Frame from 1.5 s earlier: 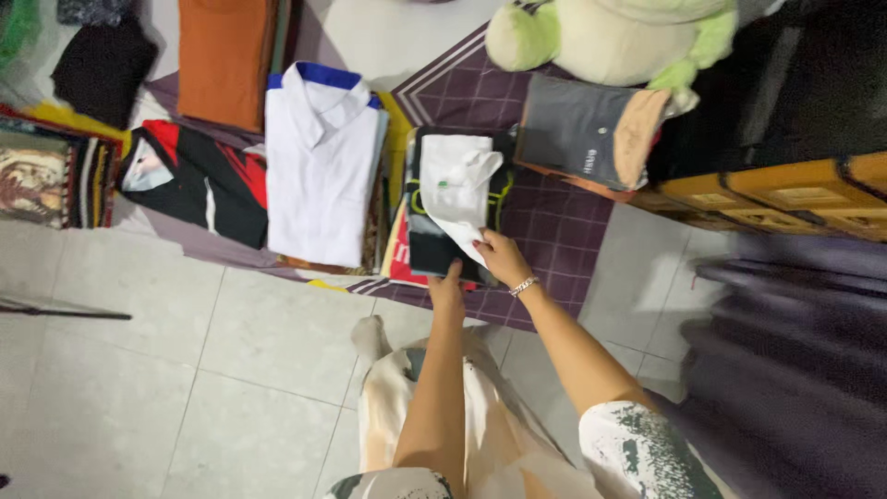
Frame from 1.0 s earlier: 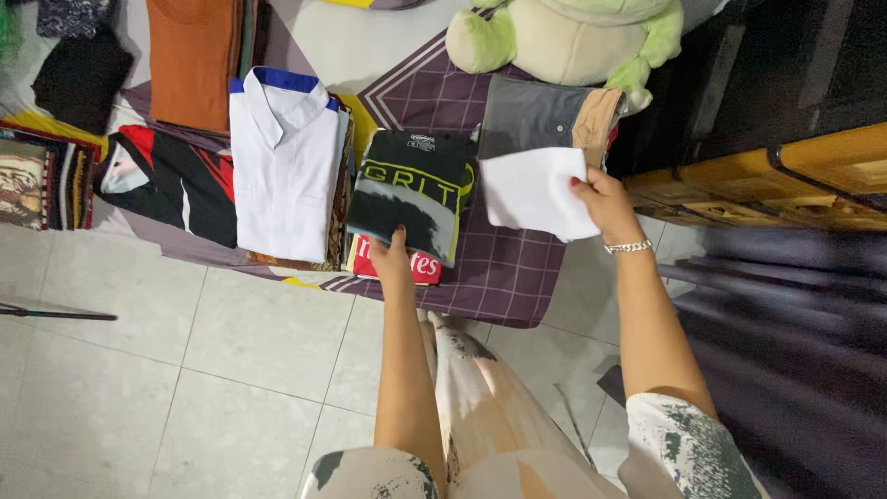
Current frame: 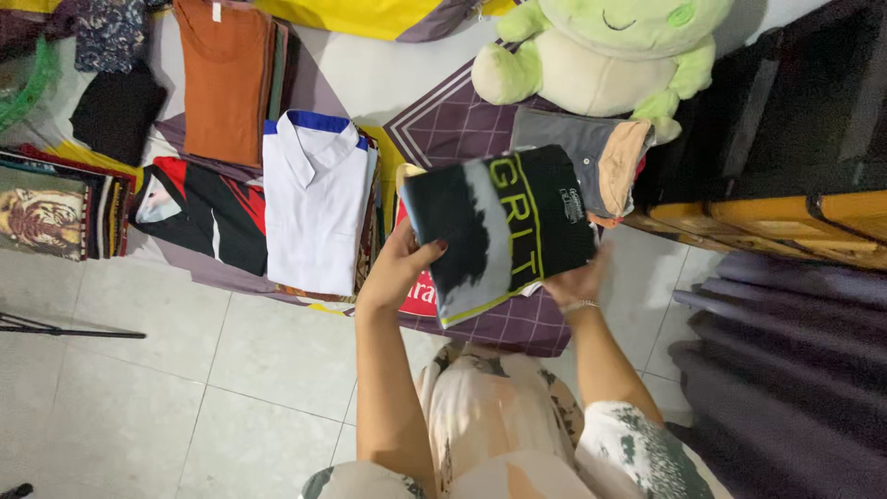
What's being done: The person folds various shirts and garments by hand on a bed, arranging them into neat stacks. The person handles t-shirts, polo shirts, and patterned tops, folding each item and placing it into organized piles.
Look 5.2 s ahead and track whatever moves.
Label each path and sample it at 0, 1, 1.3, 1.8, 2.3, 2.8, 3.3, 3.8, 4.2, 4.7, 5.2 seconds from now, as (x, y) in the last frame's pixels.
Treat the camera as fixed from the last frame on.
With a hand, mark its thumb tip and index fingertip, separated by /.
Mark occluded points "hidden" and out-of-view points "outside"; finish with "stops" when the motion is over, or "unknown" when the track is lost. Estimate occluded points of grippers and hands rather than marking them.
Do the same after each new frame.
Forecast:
black GRIT t-shirt: (502, 233) (520, 204) (518, 204) (516, 208) (518, 207) (519, 206) (523, 207) (524, 204) (517, 172) stops
red Fly Emirates jersey: (419, 284) (419, 284) (419, 284) (419, 284) (419, 284) (419, 284) (419, 284) (419, 284) (419, 284) (380, 242) (384, 235)
left hand: (446, 246)/(448, 213) (458, 215)/(454, 194) (460, 222)/(441, 208) (451, 225)/(446, 223) (451, 223)/(446, 222) (448, 226)/(444, 229) (453, 217)/(445, 219) (458, 214)/(449, 215) (439, 230)/(433, 222) (383, 288)/(375, 302) (386, 282)/(383, 287)
right hand: (585, 239)/(559, 226) (557, 232)/(555, 227) (538, 237)/(539, 235) (544, 238)/(547, 233) (545, 237)/(550, 232) (548, 238)/(553, 235) (548, 238)/(547, 236) (548, 239)/(545, 239) (509, 226)/(506, 225) (399, 248)/(384, 235) (405, 252)/(392, 235)

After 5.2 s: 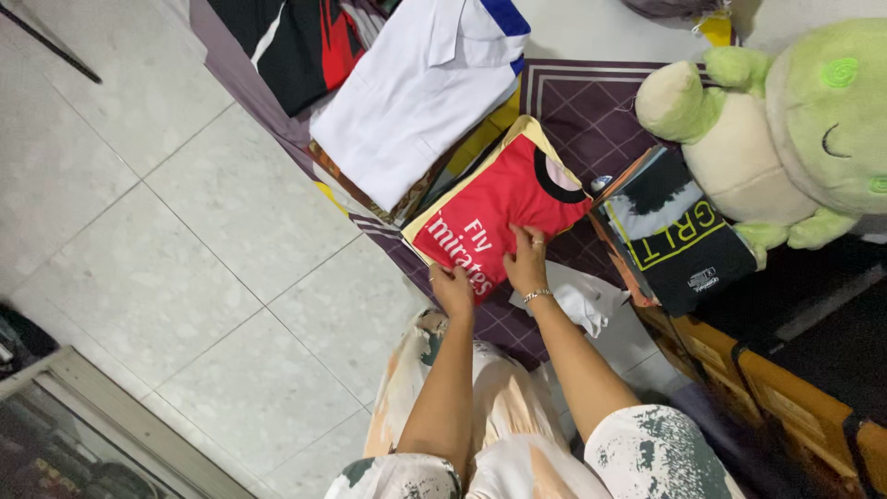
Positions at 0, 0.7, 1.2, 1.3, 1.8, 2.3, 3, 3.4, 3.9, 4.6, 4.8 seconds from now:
red Fly Emirates jersey: (499, 218) (517, 253) (392, 362) (303, 370) (84, 236) (94, 51) (207, 34) (212, 50) (197, 45) (231, 45) (231, 45)
left hand: (457, 268)/(448, 270) (499, 280)/(490, 261) (339, 309)/(327, 277) (253, 323)/(255, 280) (73, 259)/(90, 231) (86, 99)/(82, 72) (239, 127)/(231, 115) (223, 147)/(219, 137) (239, 181)/(229, 153) (248, 254)/(243, 244) (258, 252)/(254, 240)
right hand: (510, 255)/(512, 225) (529, 279)/(523, 269) (479, 317)/(473, 300) (419, 314)/(410, 295) (216, 209)/(216, 194) (180, 30)/(178, 17) (298, 88)/(308, 77) (309, 108)/(319, 97) (272, 88)/(268, 65) (322, 244)/(328, 239) (359, 268)/(371, 271)

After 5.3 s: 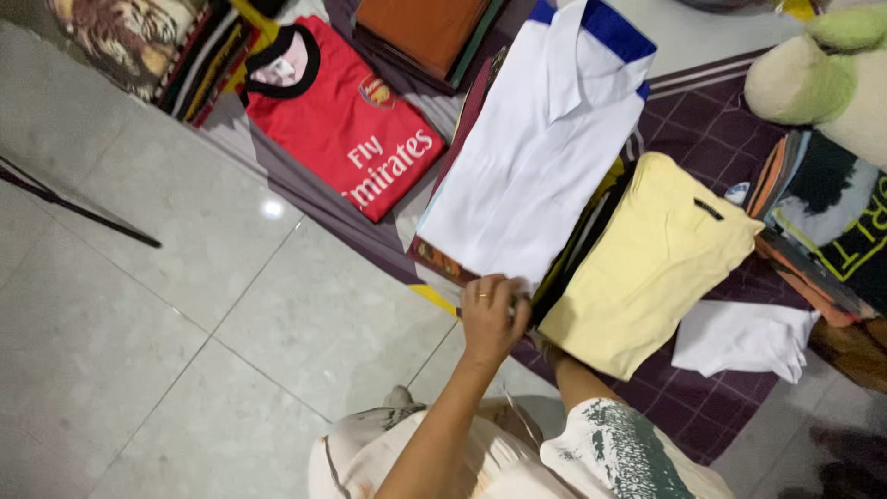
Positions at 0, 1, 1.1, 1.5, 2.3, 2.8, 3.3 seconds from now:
pale yellow shirt: (651, 263) (651, 263) (651, 263) (646, 251) (670, 233) (635, 243) (761, 213)
left hand: (522, 296)/(518, 279) (574, 288)/(590, 232) (576, 288)/(596, 232) (572, 303)/(589, 233) (638, 245)/(709, 279) (712, 239)/(778, 240) (787, 160)/(858, 184)
right hand: (514, 304)/(535, 286) (547, 382)/(534, 371) (594, 352)/(585, 337) (628, 354)/(629, 331) (714, 348)/(718, 323) (792, 289)/(709, 306) outside

